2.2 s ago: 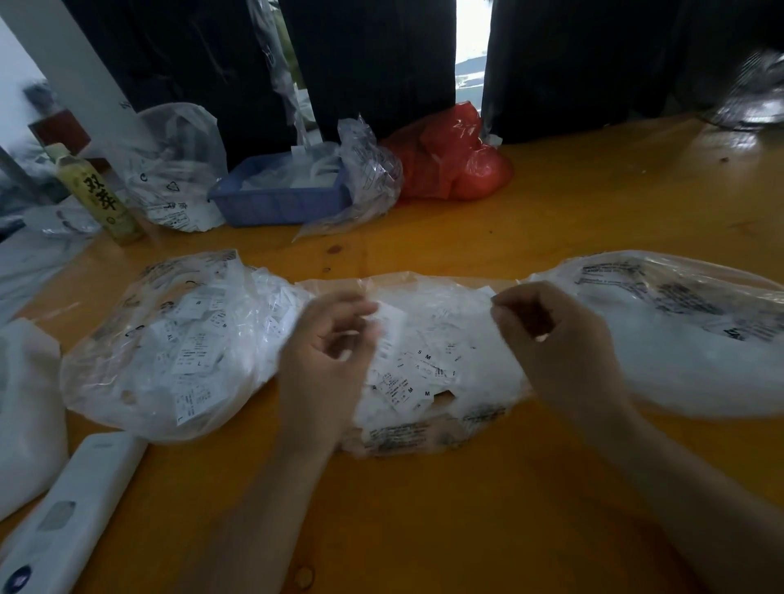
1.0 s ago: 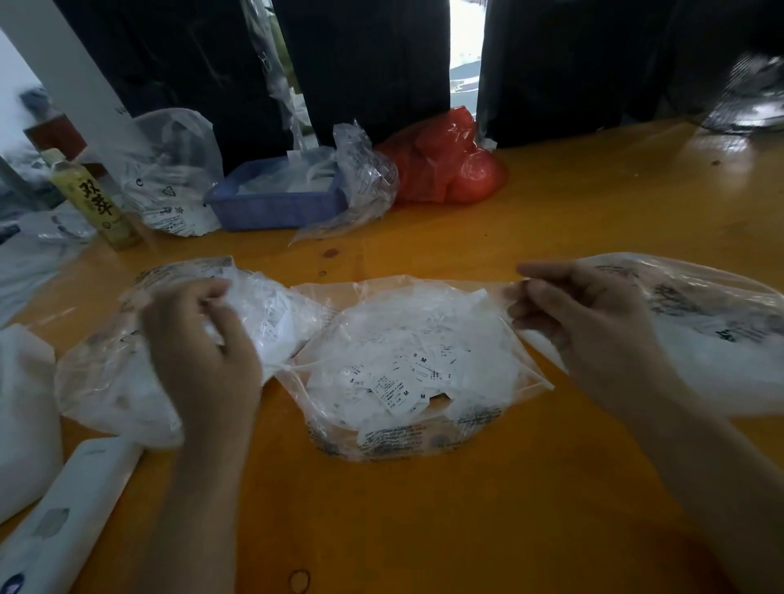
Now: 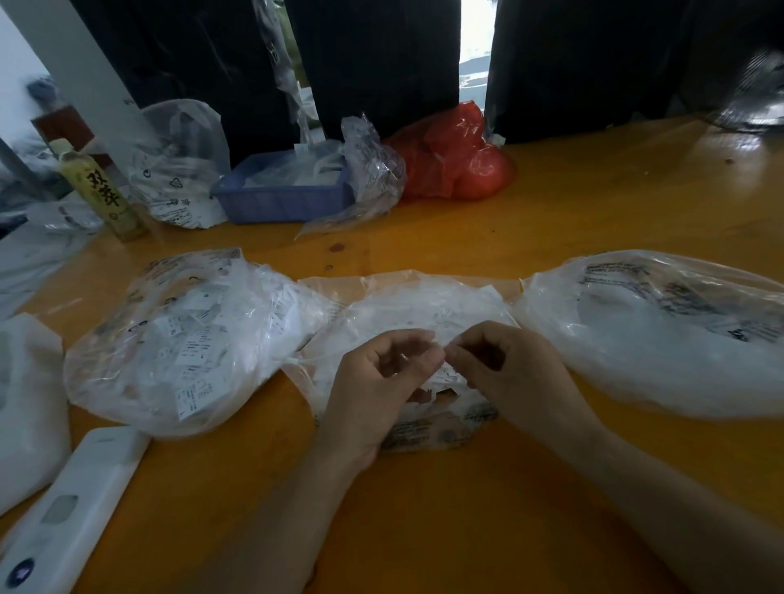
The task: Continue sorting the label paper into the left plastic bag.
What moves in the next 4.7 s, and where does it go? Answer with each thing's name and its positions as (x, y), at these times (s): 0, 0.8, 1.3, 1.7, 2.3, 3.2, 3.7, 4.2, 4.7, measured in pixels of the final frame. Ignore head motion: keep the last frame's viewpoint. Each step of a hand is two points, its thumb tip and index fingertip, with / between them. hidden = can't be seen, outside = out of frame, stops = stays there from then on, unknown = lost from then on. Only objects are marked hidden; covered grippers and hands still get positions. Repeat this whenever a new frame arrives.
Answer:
small clear plastic sleeve: (442, 353) (402, 334) (410, 335) (421, 336) (441, 346) (432, 354) (426, 351) hidden hidden
white printed paper label: hidden hidden hidden (463, 333) (464, 325) (448, 347) (432, 348) hidden hidden
left hand: (434, 346)/(433, 336) (387, 329)/(387, 320) (397, 332)/(400, 324) (406, 337)/(411, 327) (430, 348)/(431, 329) (426, 347)/(428, 330) (428, 346)/(426, 321) (193, 318)/(210, 307) (210, 318)/(214, 284)
right hand: (448, 349)/(448, 354) (413, 397)/(403, 352) (424, 385)/(424, 361) (468, 332)/(473, 318) (479, 322)/(482, 315) (464, 342)/(456, 322) (454, 348)/(456, 337) (623, 295)/(617, 318) (615, 310)/(611, 342)

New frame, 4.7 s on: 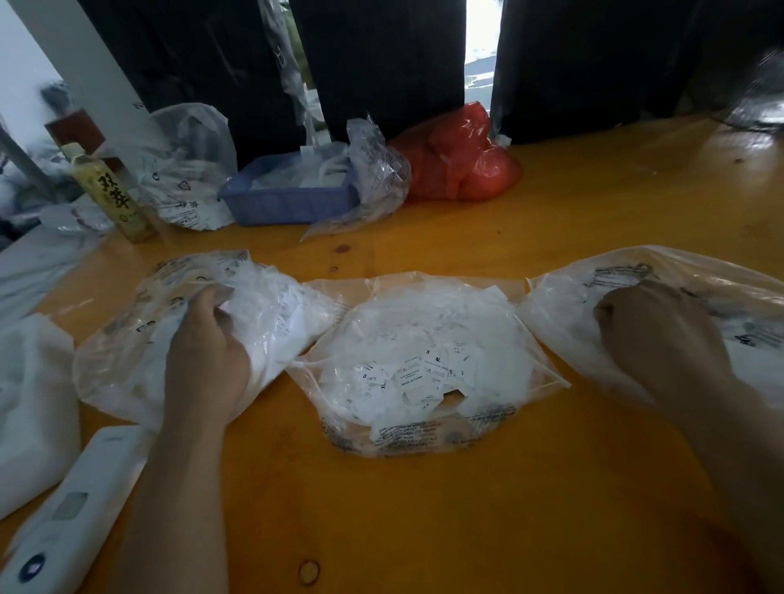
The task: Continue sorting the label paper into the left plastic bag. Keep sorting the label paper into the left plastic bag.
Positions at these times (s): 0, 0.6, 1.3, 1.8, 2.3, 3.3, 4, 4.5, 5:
small clear plastic sleeve: hidden hidden (518, 306) (428, 339) (411, 330) (437, 344) (446, 354) (443, 364) (438, 360)
white printed XL paper label: hidden hidden hidden hidden hidden (472, 317) (465, 329) (459, 360) (453, 352)
left hand: (216, 319)/(220, 285) (394, 331)/(420, 323) (436, 322)/(448, 317) (414, 335)/(413, 325) (395, 324)/(404, 320) (426, 344)/(430, 331) (437, 350)/(442, 335) (442, 355)/(447, 337) (433, 349)/(437, 334)
right hand: (621, 312)/(617, 344) (603, 276)/(607, 290) (535, 285)/(529, 293) (463, 349)/(460, 344) (420, 399)/(411, 359) (493, 323)/(488, 302) (497, 327)/(483, 313) (478, 347)/(456, 328) (470, 344)/(469, 336)

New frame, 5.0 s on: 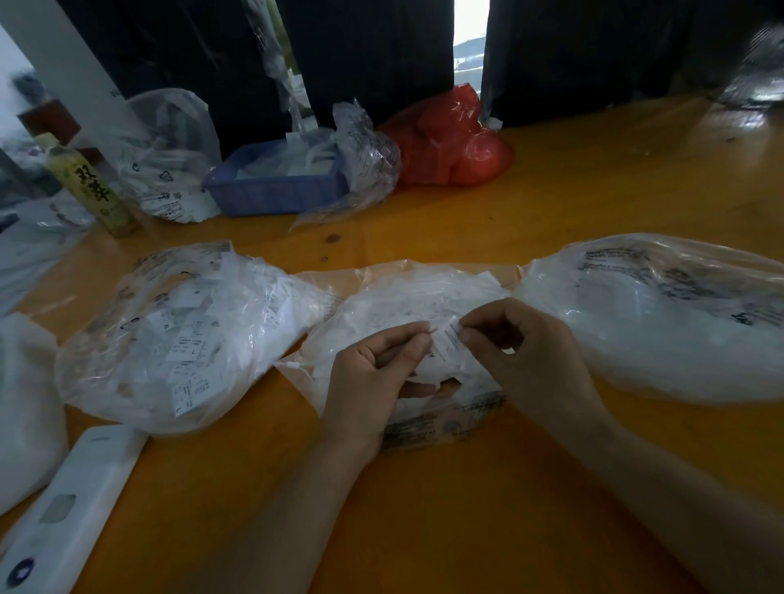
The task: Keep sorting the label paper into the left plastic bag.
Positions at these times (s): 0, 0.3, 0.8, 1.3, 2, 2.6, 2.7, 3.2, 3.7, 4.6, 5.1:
small clear plastic sleeve: hidden hidden hidden hidden hidden (467, 316) (452, 328) (443, 345) (440, 345) (402, 318) (401, 318)
left hand: (426, 339)/(430, 323) (425, 338)/(429, 322) (429, 346)/(424, 312) (177, 327)/(185, 317) (192, 310)/(198, 275) (385, 299)/(391, 285) (430, 321)/(421, 308) (426, 332)/(431, 330) (435, 332)/(423, 332) (383, 319)/(375, 312) (380, 318)/(388, 308)
right hand: (464, 332)/(462, 324) (452, 341)/(447, 330) (462, 332)/(462, 324) (622, 299)/(623, 309) (585, 274)/(577, 260) (474, 321)/(465, 296) (464, 330)/(451, 307) (458, 339)/(465, 289) (455, 333)/(457, 315) (431, 387)/(423, 370) (439, 365)/(433, 344)

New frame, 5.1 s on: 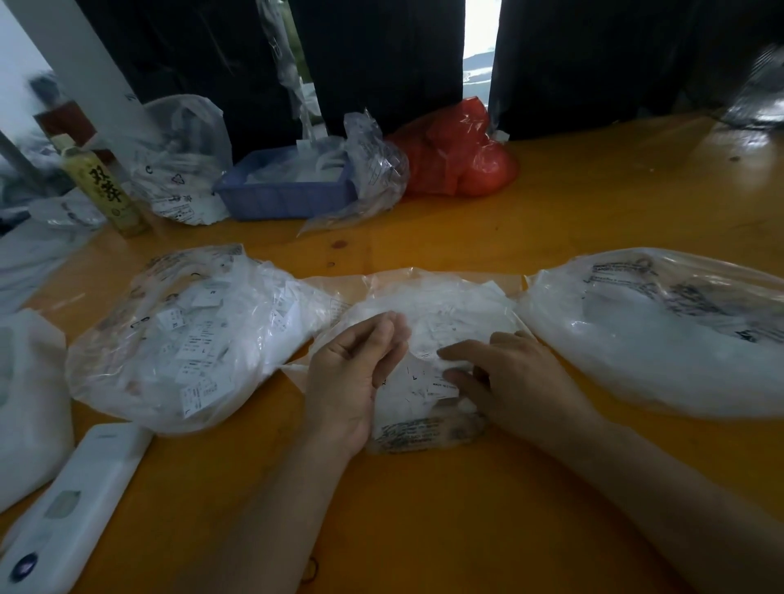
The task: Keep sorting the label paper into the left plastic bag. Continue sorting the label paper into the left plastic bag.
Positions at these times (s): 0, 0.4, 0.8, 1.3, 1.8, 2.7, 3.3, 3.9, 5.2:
small clear plastic sleeve: (408, 325) (413, 333) (439, 350) (443, 354) (444, 355) (447, 355) (444, 354) (450, 356) (456, 365)
white printed paper label: hidden (469, 350) (469, 340) (465, 340) (461, 330) (499, 329) (507, 314) (486, 330) (473, 331)
left hand: (388, 324)/(396, 314) (395, 326)/(400, 321) (425, 344)/(435, 341) (430, 343)/(440, 338) (432, 346)/(441, 340) (436, 351)/(440, 340) (433, 349)/(437, 343) (443, 352)/(444, 341) (451, 370)/(455, 357)
right hand: (444, 372)/(438, 352) (461, 357)/(454, 330) (474, 341)/(463, 318) (470, 347)/(467, 334) (468, 340)/(467, 335) (478, 336)/(478, 314) (487, 318)/(481, 316) (474, 337)/(482, 322) (469, 334)/(470, 316)

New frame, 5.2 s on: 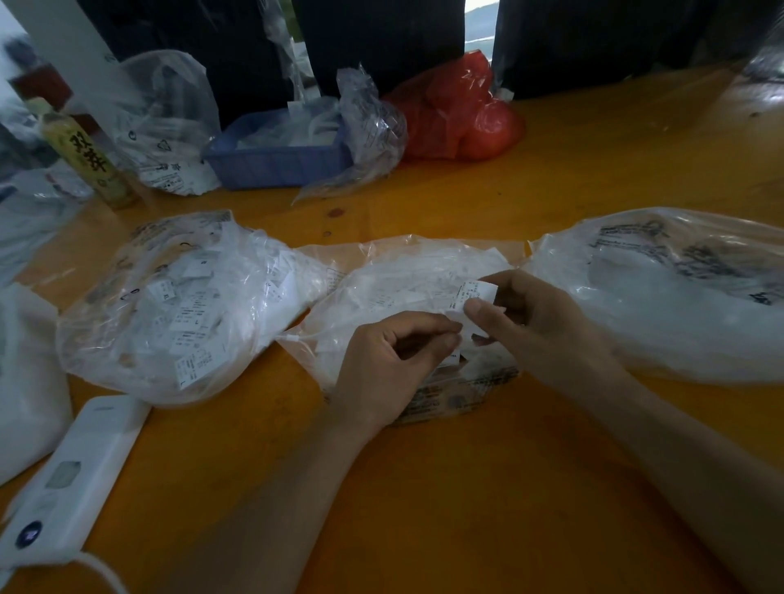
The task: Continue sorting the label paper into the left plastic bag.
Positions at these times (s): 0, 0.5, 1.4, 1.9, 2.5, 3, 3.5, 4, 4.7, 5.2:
white printed paper label: (474, 298) (480, 312) (478, 330) (484, 325) (501, 302) (483, 313) (482, 321) stops
left hand: (451, 338)/(456, 325) (448, 334)/(451, 317) (449, 341)/(458, 328) (447, 332)/(454, 318) (441, 325)/(449, 310) (446, 327)/(452, 303) (443, 322)/(447, 310) (448, 328)/(445, 311) (441, 323)/(442, 314) (448, 340)/(447, 309)
right hand: (470, 300)/(471, 282) (469, 314)/(483, 302) (468, 312)/(464, 299) (469, 307)/(463, 314) (482, 292)/(485, 289) (469, 305)/(475, 310) (463, 318)/(468, 319) (466, 317)/(469, 314) (461, 328)/(461, 324) (461, 326)/(467, 315)

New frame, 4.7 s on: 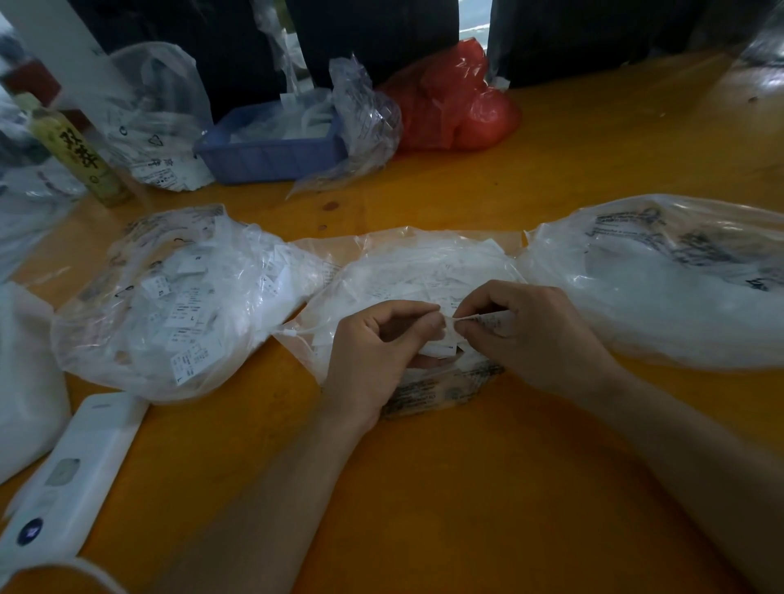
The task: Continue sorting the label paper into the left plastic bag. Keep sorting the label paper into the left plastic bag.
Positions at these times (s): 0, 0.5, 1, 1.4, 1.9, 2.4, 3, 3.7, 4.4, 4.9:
small clear plastic sleeve: (440, 323) (439, 322) (435, 320) (431, 320) (430, 320) (435, 319) (433, 320) (422, 321) (426, 320) (420, 323)
white printed paper label: (479, 320) (479, 315) (463, 314) (457, 315) (459, 318) (460, 321) (466, 319) (456, 323) (450, 320) (437, 325)
left hand: (437, 315)/(438, 306) (444, 331)/(443, 301) (446, 326)/(440, 297) (441, 321)/(437, 297) (444, 320)/(434, 293) (445, 328)/(436, 296) (445, 323)/(435, 294) (438, 324)/(431, 294) (443, 322)/(428, 289) (438, 322)/(423, 287)
right hand: (457, 320)/(457, 315) (457, 317)/(463, 307) (456, 313)/(461, 296) (466, 293)/(473, 298) (459, 312)/(470, 303) (463, 316)/(462, 300) (460, 319)/(456, 297) (466, 319)/(463, 303) (456, 309)/(458, 297) (451, 308)/(458, 321)

